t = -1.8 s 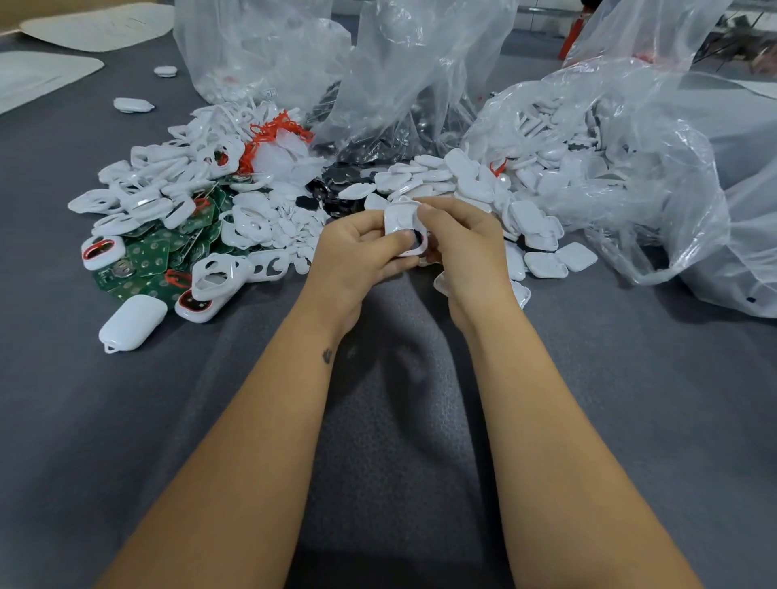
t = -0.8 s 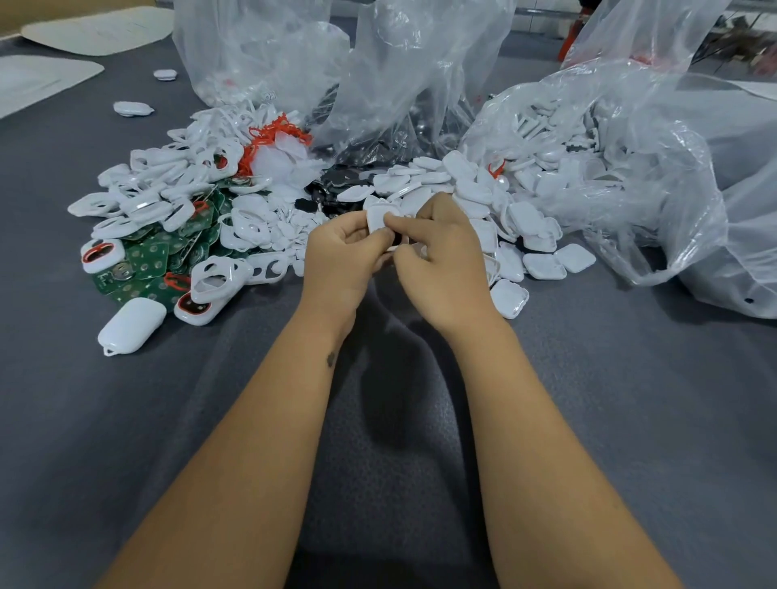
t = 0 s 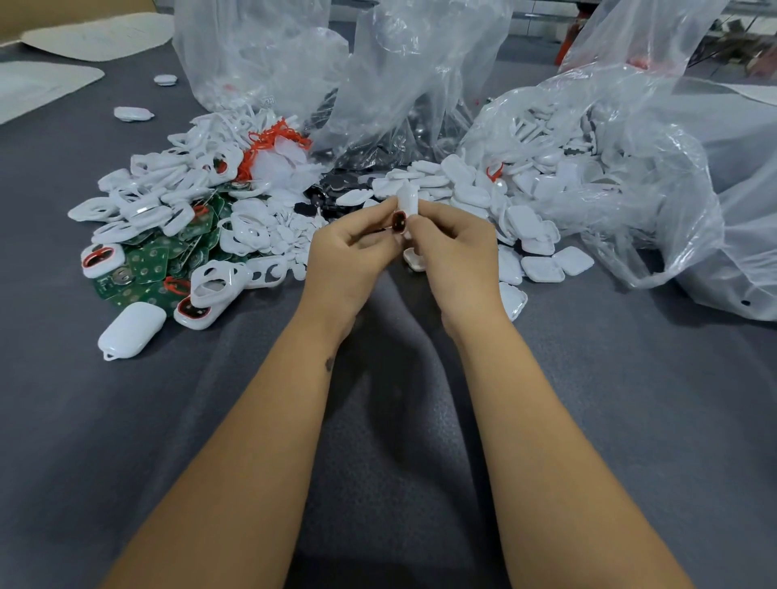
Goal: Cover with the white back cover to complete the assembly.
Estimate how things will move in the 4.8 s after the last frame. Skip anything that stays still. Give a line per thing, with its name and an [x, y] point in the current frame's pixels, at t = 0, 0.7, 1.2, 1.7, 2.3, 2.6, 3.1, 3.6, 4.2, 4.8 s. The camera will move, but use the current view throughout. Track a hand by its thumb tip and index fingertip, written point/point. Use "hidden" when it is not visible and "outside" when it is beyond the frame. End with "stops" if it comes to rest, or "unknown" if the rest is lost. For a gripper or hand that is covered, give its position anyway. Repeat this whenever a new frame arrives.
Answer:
white casing with red-rimmed black window: [407, 209] [415, 201] [408, 207] [390, 223] [388, 229] [382, 234] [382, 233] [406, 216] [400, 216] [378, 234]
left hand: [401, 240]/[393, 204] [403, 220]/[396, 182] [415, 232]/[412, 197] [394, 216]/[393, 214] [388, 226]/[396, 222] [379, 237]/[379, 239] [379, 237]/[379, 231] [397, 215]/[365, 199] [388, 223]/[406, 217] [380, 219]/[394, 227]
right hand: [411, 226]/[389, 210] [424, 209]/[416, 203] [423, 216]/[401, 210] [405, 229]/[389, 235] [404, 239]/[396, 253] [394, 246]/[385, 251] [396, 242]/[382, 242] [415, 227]/[410, 229] [401, 233]/[389, 220] [392, 235]/[384, 238]

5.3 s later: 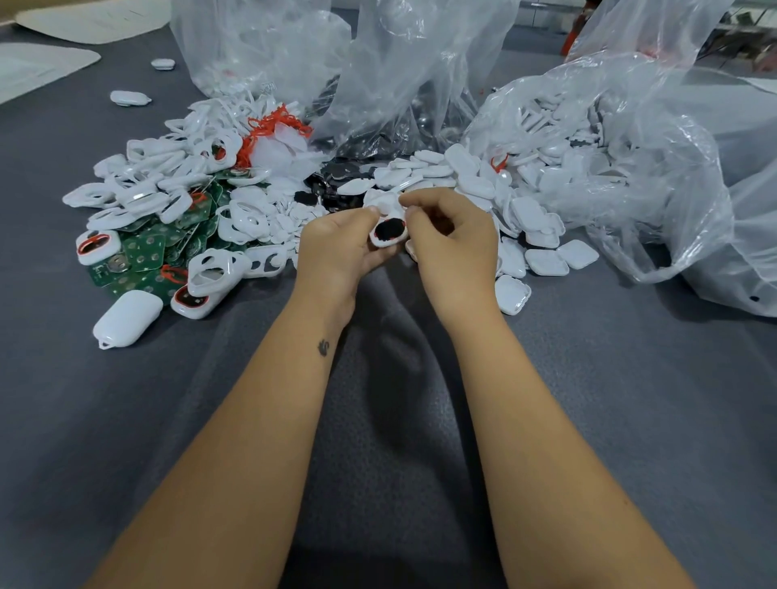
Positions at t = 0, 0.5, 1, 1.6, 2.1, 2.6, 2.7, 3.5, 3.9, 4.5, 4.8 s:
white casing with red-rimmed black window: [388, 225] [395, 237] [403, 233] [391, 227] [395, 232] [394, 232] [395, 232] [397, 235] [359, 211] [283, 193] [313, 198]
left hand: [376, 213]/[392, 216] [394, 216]/[412, 225] [406, 222]/[420, 228] [389, 218]/[402, 218] [393, 226]/[404, 221] [392, 223]/[409, 217] [393, 224]/[409, 219] [399, 226]/[410, 230] [354, 208]/[368, 206] [265, 191]/[274, 193] [304, 200]/[320, 204]
right hand: [413, 215]/[397, 199] [403, 220]/[395, 213] [408, 218]/[426, 207] [418, 202]/[412, 205] [406, 216]/[401, 218] [403, 221]/[399, 219] [402, 224]/[399, 221] [405, 214]/[405, 226] [406, 194]/[389, 194] [297, 179]/[287, 164] [337, 164]/[327, 167]

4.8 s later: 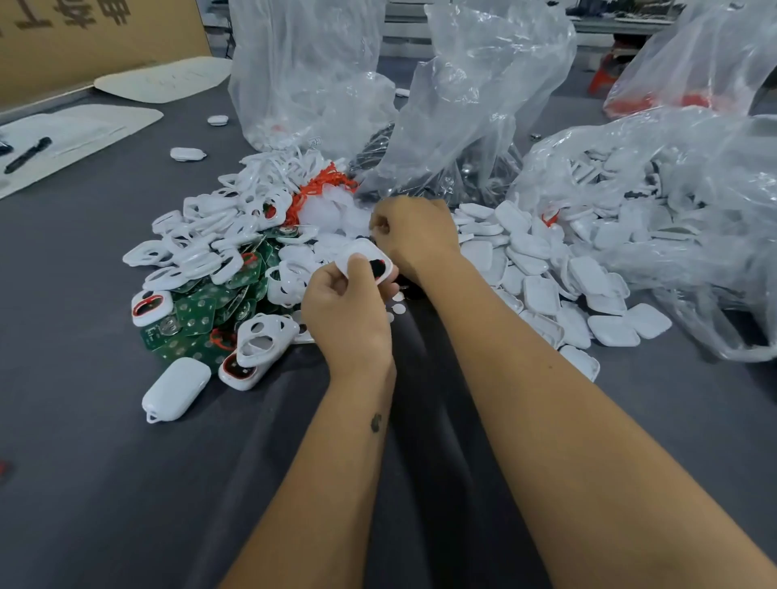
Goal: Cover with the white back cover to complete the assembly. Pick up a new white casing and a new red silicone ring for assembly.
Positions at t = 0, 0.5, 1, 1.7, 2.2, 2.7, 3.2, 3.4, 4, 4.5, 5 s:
white casing with red-rimmed black window: [364, 262] [419, 275] [427, 283] [428, 287] [438, 295] [436, 292] [445, 298] [447, 303] stops
translucent plastic insert sheet: hidden [450, 220] [481, 277] [497, 275] [489, 278] [490, 279] [488, 324] [489, 328] [490, 338] [492, 347] [492, 347]
left hand: [355, 264]/[371, 268] [414, 267]/[425, 268] [422, 274]/[436, 276] [424, 278]/[436, 278] [439, 284]/[452, 286] [429, 275]/[446, 282] [440, 285]/[448, 283] [443, 288]/[450, 289] [426, 277]/[461, 284] [437, 288]/[460, 289] [439, 287]/[459, 289]
right hand: [385, 222]/[374, 224] [470, 203]/[456, 201] [489, 285]/[488, 271] [508, 284]/[517, 275] [494, 284]/[499, 276] [496, 286]/[498, 278] [492, 301]/[470, 289] [464, 288]/[464, 288] [459, 295]/[468, 287] [473, 288]/[459, 275] [468, 290]/[450, 273]

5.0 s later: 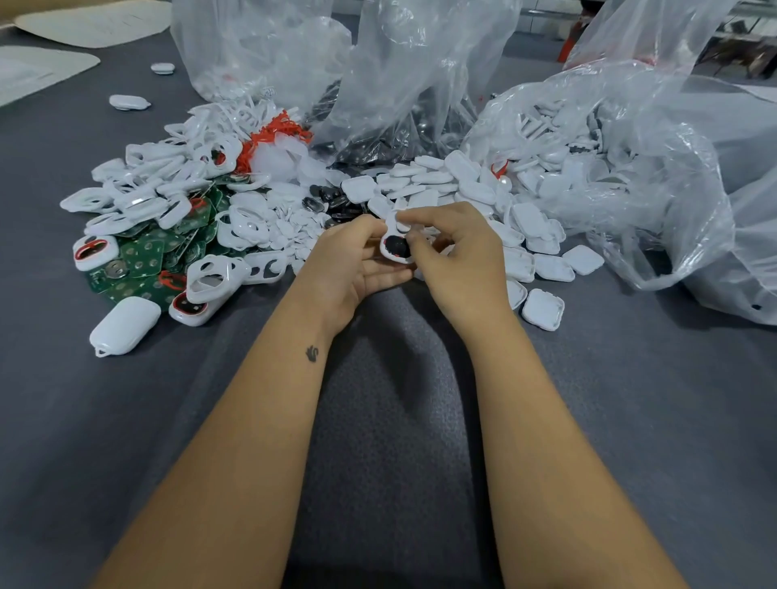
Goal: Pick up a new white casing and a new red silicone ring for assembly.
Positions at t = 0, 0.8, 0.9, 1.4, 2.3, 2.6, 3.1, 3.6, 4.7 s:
white casing with red-rimmed black window: [397, 240] [396, 232] [396, 232] [401, 234] [405, 234] [405, 234] [410, 237] [408, 237] [377, 219]
translucent plastic insert sheet: [423, 268] [423, 268] [423, 268] [423, 268] [423, 268] [423, 268] [423, 268] [423, 268] [428, 212]
small white round button: hidden [420, 225] [421, 225] [420, 219] [409, 226] [409, 226] [411, 229] [406, 229] [375, 210]
left hand: [386, 228]/[406, 230] [401, 246]/[410, 230] [399, 245]/[408, 227] [405, 245]/[416, 223] [409, 247]/[422, 228] [411, 248]/[421, 228] [417, 244]/[428, 223] [390, 226]/[411, 227] [362, 218]/[378, 212]
right hand: [412, 229]/[394, 212] [429, 227]/[429, 203] [427, 225]/[430, 207] [422, 221]/[423, 214] [417, 222]/[413, 217] [418, 225]/[416, 220] [419, 231]/[427, 209] [422, 215]/[411, 210] [434, 217]/[435, 209]

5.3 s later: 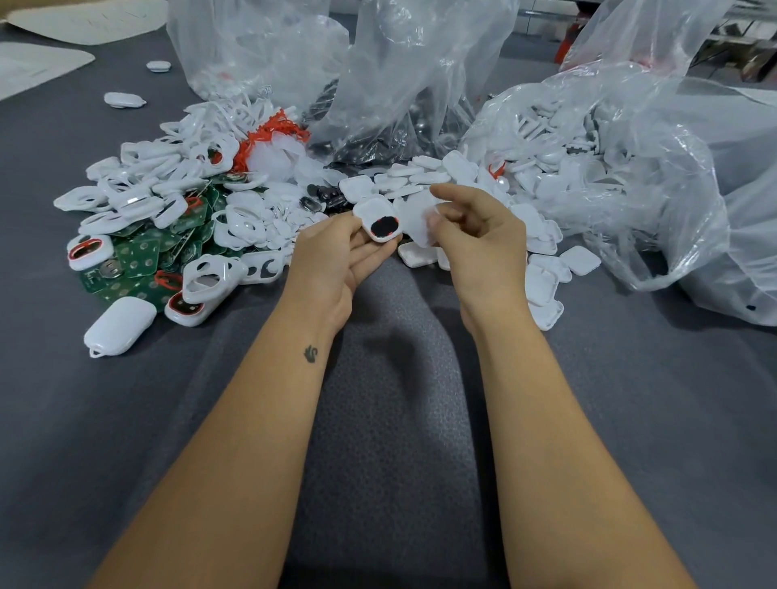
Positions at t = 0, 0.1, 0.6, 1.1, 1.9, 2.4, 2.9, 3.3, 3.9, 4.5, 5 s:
white casing with red-rimmed black window: [379, 220] [380, 221] [386, 221] [391, 224] [400, 228] [397, 231] [393, 229] [392, 232] [404, 244] [390, 236] [383, 235]
translucent plastic insert sheet: [419, 217] [413, 216] [414, 210] [393, 221] [408, 221] [400, 227] [393, 228] [392, 231] [404, 245] [391, 235] [385, 234]
left hand: [364, 220]/[379, 212] [366, 222]/[380, 214] [375, 222]/[388, 213] [388, 224]/[403, 214] [385, 236]/[401, 227] [393, 227]/[396, 223] [385, 226]/[388, 221] [371, 212]/[389, 215] [383, 226]/[406, 229] [395, 239]/[398, 229] [391, 232]/[393, 228]
right hand: [431, 221]/[433, 192] [427, 221]/[441, 185] [432, 208]/[433, 205] [413, 222]/[409, 217] [426, 222]/[418, 219] [411, 228]/[416, 221] [415, 215]/[409, 228] [416, 220]/[409, 226] [409, 231]/[400, 206] [417, 227]/[412, 222] [407, 232]/[402, 225]

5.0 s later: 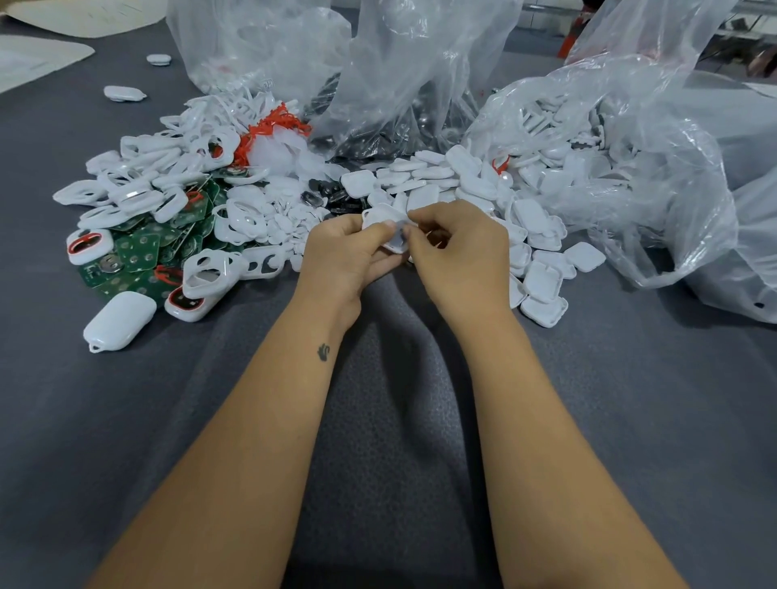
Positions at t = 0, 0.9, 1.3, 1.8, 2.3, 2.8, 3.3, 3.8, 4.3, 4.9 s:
translucent plastic insert sheet: [387, 228] [391, 228] [396, 227] [391, 222] [402, 213] [406, 208] [392, 201] [414, 185] [429, 238] [410, 216]
left hand: [393, 227]/[395, 223] [377, 226]/[392, 223] [385, 247]/[410, 234] [398, 234]/[410, 224] [399, 223]/[406, 214] [377, 234]/[392, 214] [390, 228]/[402, 215] [381, 232]/[395, 215] [383, 234]/[394, 217] [380, 228]/[394, 212]
right hand: [410, 227]/[405, 220] [401, 232]/[412, 235] [407, 224]/[411, 234] [401, 219]/[398, 232] [411, 227]/[395, 185] [423, 209]/[416, 206] [416, 208]/[409, 202] [435, 194]/[440, 201] [444, 225]/[479, 237] [425, 207]/[437, 218]

